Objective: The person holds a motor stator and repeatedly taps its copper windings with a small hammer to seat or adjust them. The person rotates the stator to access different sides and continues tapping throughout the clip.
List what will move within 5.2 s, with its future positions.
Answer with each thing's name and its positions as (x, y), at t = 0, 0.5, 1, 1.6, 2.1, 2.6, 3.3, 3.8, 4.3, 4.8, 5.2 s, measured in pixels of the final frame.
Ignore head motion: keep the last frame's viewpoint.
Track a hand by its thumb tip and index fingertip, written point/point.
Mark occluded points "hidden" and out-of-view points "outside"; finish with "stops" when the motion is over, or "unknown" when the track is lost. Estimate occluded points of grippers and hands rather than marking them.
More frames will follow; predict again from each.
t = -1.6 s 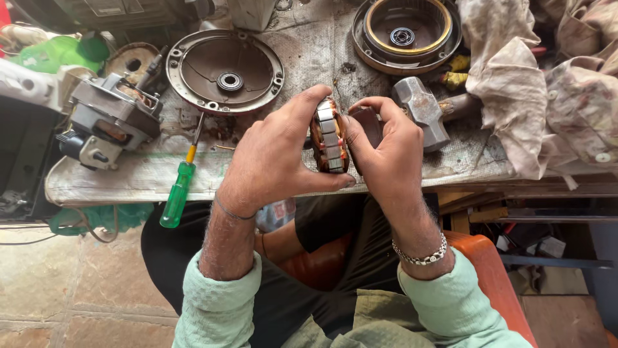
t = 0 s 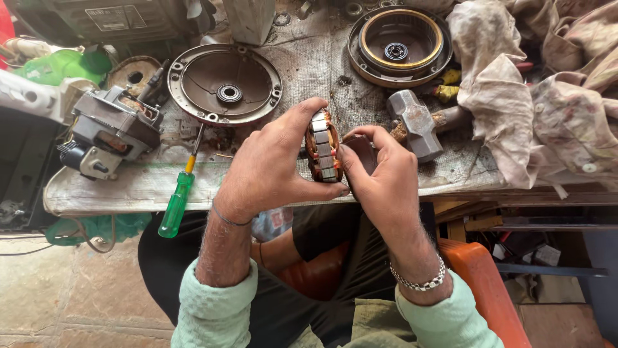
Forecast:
folded brown sandpaper piece: (360, 155) (360, 144) (360, 137) (361, 139) (367, 149) (364, 150) (368, 146) (363, 147) (366, 138) (364, 150) (367, 147)
right hand: (340, 141)/(346, 131) (342, 134)/(348, 122) (345, 133)/(353, 122) (344, 134)/(353, 124) (348, 140)/(352, 130) (344, 137)/(351, 126) (348, 135)/(353, 124) (346, 137)/(352, 124) (346, 129)/(355, 119) (345, 134)/(351, 125) (347, 135)/(354, 126)

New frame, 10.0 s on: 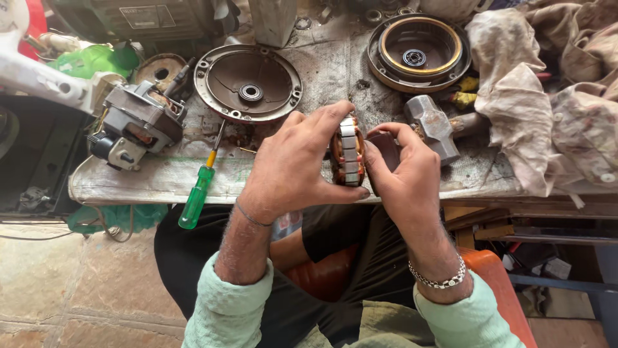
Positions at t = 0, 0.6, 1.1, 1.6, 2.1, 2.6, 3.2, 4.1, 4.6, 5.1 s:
folded brown sandpaper piece: (383, 152) (395, 147) (382, 149) (382, 145) (385, 154) (382, 148) stops

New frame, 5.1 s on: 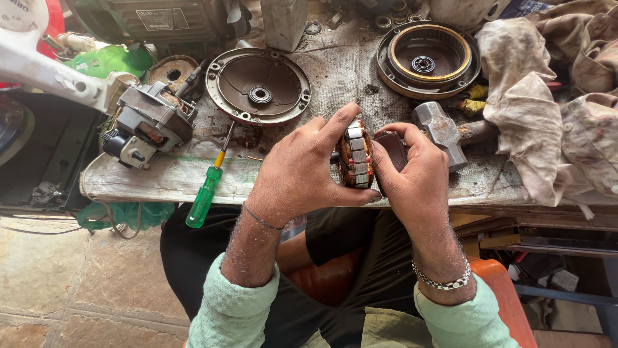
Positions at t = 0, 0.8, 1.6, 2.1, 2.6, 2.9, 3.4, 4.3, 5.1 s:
left hand: (376, 200)/(353, 100) (372, 199)/(353, 105) (373, 198)/(358, 104) (367, 197)/(356, 106) (369, 197)/(359, 106) stops

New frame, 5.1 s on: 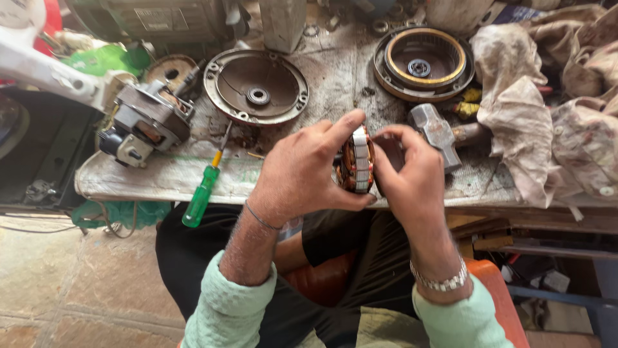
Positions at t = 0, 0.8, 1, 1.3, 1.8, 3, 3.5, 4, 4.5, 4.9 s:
folded brown sandpaper piece: (390, 155) (383, 160) (381, 152) (382, 153) (383, 163) (385, 161) (380, 158) (381, 153) (381, 164) (382, 146)
right hand: (374, 148)/(377, 134) (369, 147)/(374, 136) (366, 145)/(373, 135) (367, 146)/(372, 136) (366, 147)/(373, 134) (367, 146)/(372, 136) (364, 149)/(367, 138) (364, 146)/(370, 137) (364, 146)/(370, 136) (364, 137)/(371, 132)

